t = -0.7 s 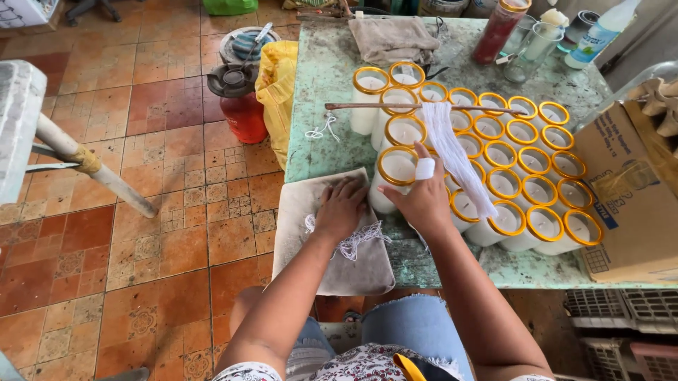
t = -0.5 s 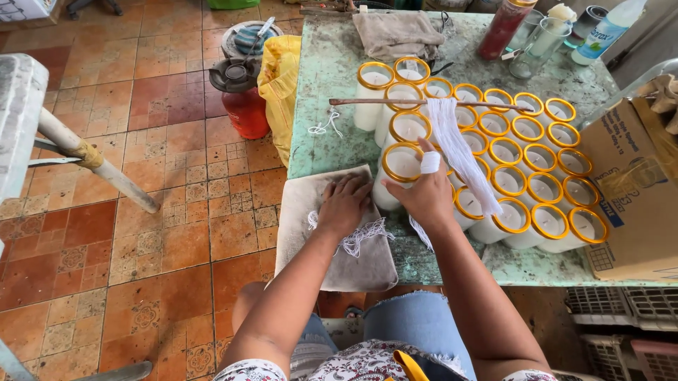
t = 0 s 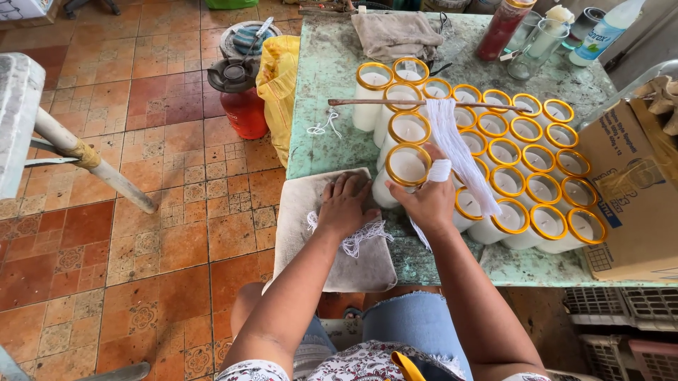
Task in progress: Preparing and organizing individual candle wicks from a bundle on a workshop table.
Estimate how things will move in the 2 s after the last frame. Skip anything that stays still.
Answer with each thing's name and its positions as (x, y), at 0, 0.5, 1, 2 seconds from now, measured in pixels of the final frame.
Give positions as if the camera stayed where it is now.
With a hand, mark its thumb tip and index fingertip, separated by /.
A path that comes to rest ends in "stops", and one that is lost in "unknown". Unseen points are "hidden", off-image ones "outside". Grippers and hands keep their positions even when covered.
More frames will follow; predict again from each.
tangled bundle of white wicks: (357, 234) (357, 234) (357, 234) (403, 241)
left hand: (380, 211)/(371, 183) (379, 213)/(364, 176) (342, 184)/(346, 172) (175, 122)/(171, 121)
right hand: (390, 183)/(432, 143) (380, 182)/(427, 147) (400, 185)/(438, 156) (438, 260)/(453, 244)

